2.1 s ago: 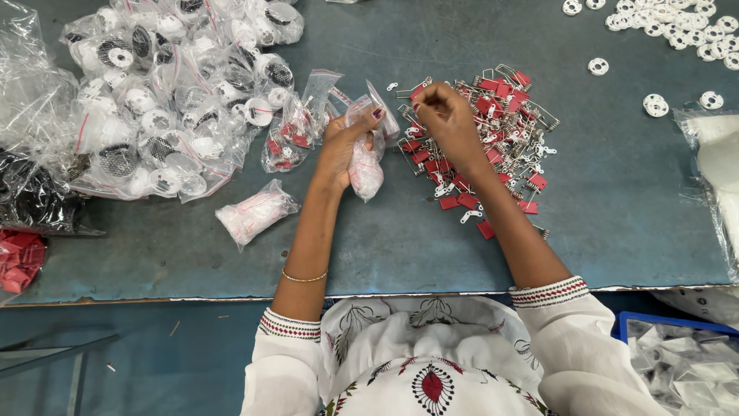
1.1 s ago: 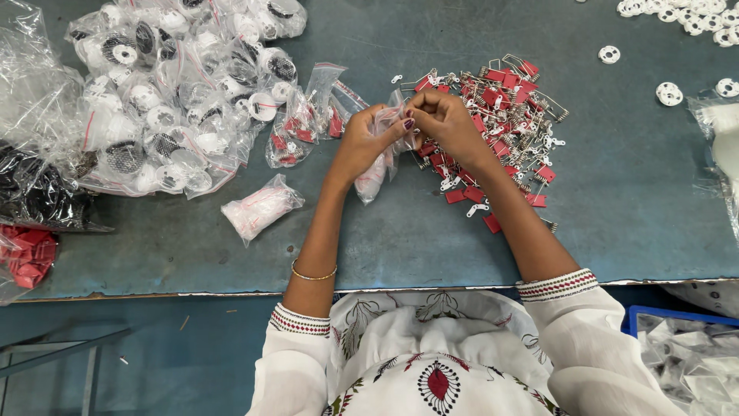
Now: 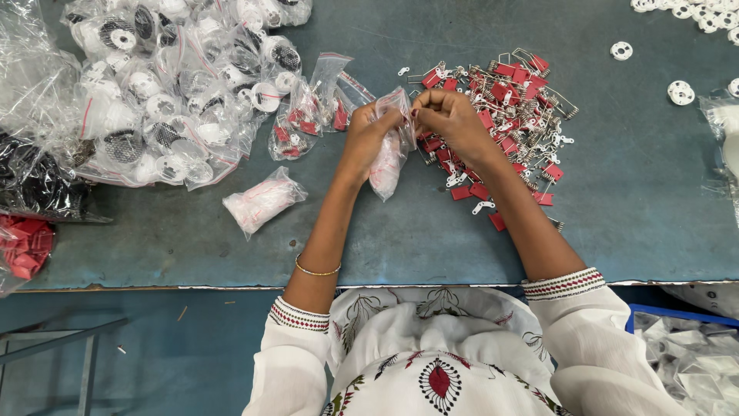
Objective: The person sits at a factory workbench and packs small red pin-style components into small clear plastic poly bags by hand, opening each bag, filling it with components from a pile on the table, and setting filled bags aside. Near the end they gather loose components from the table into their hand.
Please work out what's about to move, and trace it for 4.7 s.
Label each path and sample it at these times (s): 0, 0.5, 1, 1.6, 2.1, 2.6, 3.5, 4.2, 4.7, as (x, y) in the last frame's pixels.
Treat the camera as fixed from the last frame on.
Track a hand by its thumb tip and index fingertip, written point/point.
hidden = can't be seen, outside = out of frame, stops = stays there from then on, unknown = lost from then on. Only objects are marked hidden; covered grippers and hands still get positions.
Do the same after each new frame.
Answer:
bunch of empty clear poly bags: (387, 158) (383, 165) (388, 161) (372, 129) (373, 129) (379, 148) (385, 143) (380, 140) (375, 140)
small zip bag of red components: (402, 118) (410, 123) (411, 121) (393, 115) (402, 127) (410, 121) (478, 87) (483, 76) (501, 62)
left hand: (397, 113)/(403, 117) (412, 128)/(414, 124) (403, 118)/(411, 126) (380, 104)/(368, 107) (390, 117)/(375, 109) (393, 111)/(405, 98) (390, 104)/(391, 88) (377, 101)/(382, 87) (373, 97)/(375, 84)
right hand: (415, 112)/(413, 116) (419, 113)/(416, 123) (424, 111)/(420, 122) (446, 95)/(445, 91) (417, 122)/(423, 103) (432, 88)/(403, 84) (516, 50)/(503, 59) (527, 43)/(522, 40) (546, 36)/(540, 26)

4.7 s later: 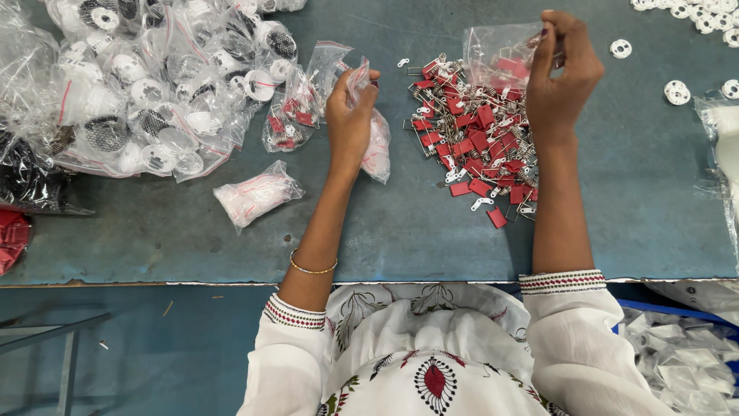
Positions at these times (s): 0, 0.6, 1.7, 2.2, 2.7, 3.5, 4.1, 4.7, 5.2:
bunch of empty clear poly bags: (373, 133) (389, 145) (336, 134) (344, 138) (350, 136) (378, 139) (383, 146) (384, 145) (384, 151)
small zip bag of red components: (505, 55) (455, 75) hidden hidden hidden hidden hidden hidden hidden
small zip bag of red components: (336, 81) (336, 81) (344, 92) (383, 90) (393, 107) (407, 94) (403, 98) (413, 104) (412, 117)
left hand: (372, 88)/(374, 75) (409, 96)/(413, 84) (363, 107)/(340, 82) (354, 90)/(357, 97) (373, 80)/(376, 79) (399, 94)/(403, 93) (409, 107)/(409, 107) (403, 108)/(408, 117) (416, 128)/(413, 121)
right hand: (552, 30)/(546, 19) (510, 35)/(498, 36) (401, 116)/(399, 96) (402, 112)/(415, 73) (423, 90)/(417, 85) (421, 91)/(405, 86) (414, 95)/(410, 98) (420, 100)/(412, 116) (422, 110)/(414, 131)

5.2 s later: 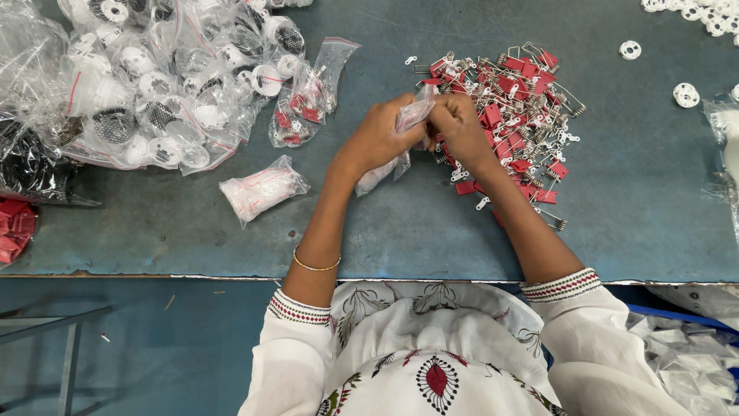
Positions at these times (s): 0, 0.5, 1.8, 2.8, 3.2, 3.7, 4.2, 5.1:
bunch of empty clear poly bags: (390, 148) (397, 141) (369, 134) (383, 150) (386, 152) (386, 153) (384, 153) (387, 126)
small zip bag of red components: (423, 112) (423, 113) (425, 88) (487, 65) (491, 68) (523, 54) (533, 51) (387, 88)
left hand: (423, 126)/(420, 118) (422, 123)/(422, 126) (385, 97)/(389, 79) (413, 120)/(423, 59) (414, 126)/(427, 64) (415, 128)/(429, 73) (415, 121)/(428, 74) (385, 74)/(394, 61)
right hand: (429, 108)/(421, 128) (429, 108)/(422, 129) (450, 88)/(444, 74) (524, 67)/(540, 31) (542, 56)/(540, 44) (558, 36)/(560, 21) (571, 36)/(579, 21) (415, 98)/(406, 80)

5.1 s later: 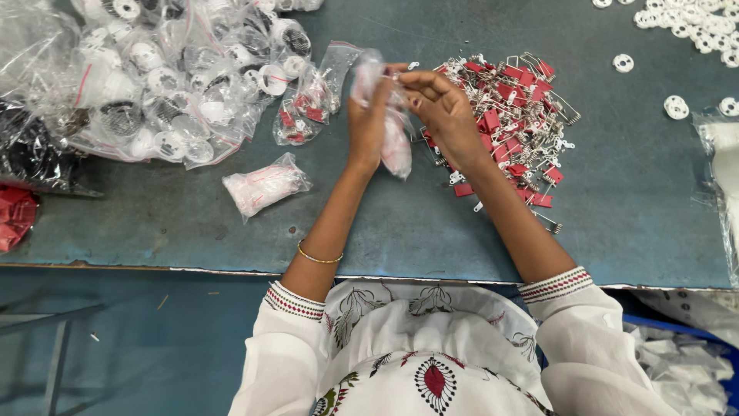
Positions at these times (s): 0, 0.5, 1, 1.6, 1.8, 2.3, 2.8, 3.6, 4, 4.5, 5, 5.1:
bunch of empty clear poly bags: (389, 127) (337, 112) (371, 139) (370, 142) (380, 149) (391, 148) (381, 125) (380, 136) (381, 139) stops
small zip bag of red components: (331, 75) (341, 62) (419, 99) (402, 97) (409, 115) (416, 110) (409, 97) (443, 89) (484, 75) (497, 78) (504, 74) (506, 73)
left hand: (388, 77)/(397, 65) (312, 75)/(317, 67) (395, 88)/(401, 84) (399, 104)/(397, 100) (412, 115)/(413, 115) (414, 108)/(411, 115) (396, 93)/(388, 101) (395, 86)/(393, 103) (397, 86)/(393, 109) (397, 89)/(395, 109) (401, 94)/(398, 112) (402, 95)/(398, 112)
right hand: (417, 100)/(409, 83) (341, 53)/(341, 60) (448, 83)/(447, 82) (442, 85)/(446, 79) (417, 104)/(417, 111) (422, 105)/(420, 117) (435, 88)/(428, 96) (466, 88)/(464, 82) (523, 62)/(510, 63) (538, 44)/(534, 56) (550, 44)/(543, 42) (555, 42)/(548, 41)

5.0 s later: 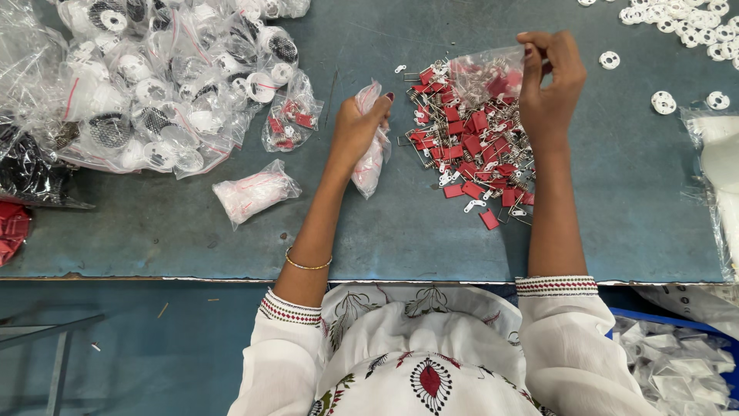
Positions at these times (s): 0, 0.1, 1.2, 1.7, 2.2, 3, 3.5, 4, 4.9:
bunch of empty clear poly bags: (371, 148) (371, 148) (374, 152) (383, 147) (289, 111) (362, 139) (362, 148) (352, 136) (381, 148)
small zip bag of red components: (487, 75) (490, 74) (487, 49) (437, 66) hidden hidden hidden hidden hidden
small zip bag of red components: (296, 106) (296, 106) (296, 106) (296, 106) (302, 99) (403, 83) (410, 93) (371, 91) (401, 111)
left hand: (388, 98)/(386, 116) (389, 99)/(386, 116) (392, 105)/(390, 120) (401, 100)/(407, 86) (266, 76)/(257, 82) (367, 76)/(383, 91) (388, 115)/(387, 111) (364, 87)/(367, 82) (392, 105)/(392, 121)
right hand: (532, 45)/(525, 43) (536, 42)/(530, 42) (513, 49)/(511, 46) (454, 82)/(449, 75) (306, 104)/(311, 83) (430, 75)/(424, 71) (411, 93)/(433, 30) (413, 88)/(421, 67) (409, 102)/(409, 116)

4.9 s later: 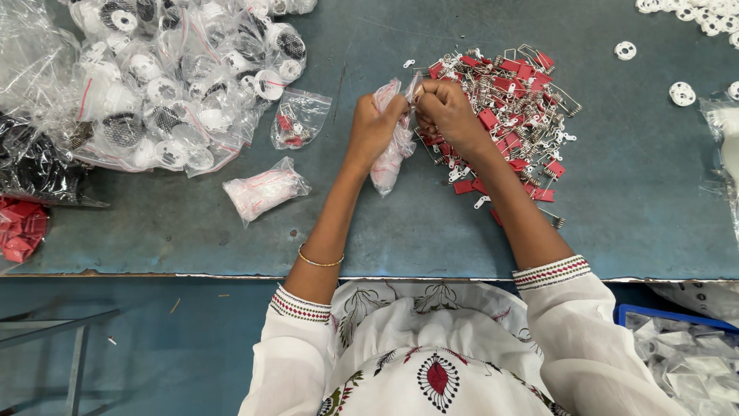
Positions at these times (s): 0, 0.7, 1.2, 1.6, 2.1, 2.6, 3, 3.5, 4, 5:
bunch of empty clear poly bags: (390, 144) (366, 111) (371, 125) (374, 131) (373, 132) (373, 132) (373, 132) (374, 132) (374, 133) (370, 123)
small zip bag of red components: (410, 106) (401, 103) (394, 97) (445, 62) (518, 58) (516, 59) (516, 64) (510, 66) (503, 46) (367, 78)
left hand: (401, 100)/(400, 117) (379, 91)/(366, 99) (365, 86)/(362, 97) (375, 79)/(372, 94) (372, 81)/(371, 96) (374, 82)/(371, 96) (376, 81)/(375, 98) (377, 81)/(375, 97) (380, 82)/(377, 100) (355, 71)/(356, 61)
right hand: (418, 97)/(419, 112) (425, 103)/(435, 111) (414, 86)/(384, 99) (484, 46)/(469, 64) (570, 16)/(562, 49) (566, 15)/(564, 40) (551, 21)/(556, 40) (552, 21)/(554, 14) (502, 48)/(520, 39) (398, 109)/(390, 84)

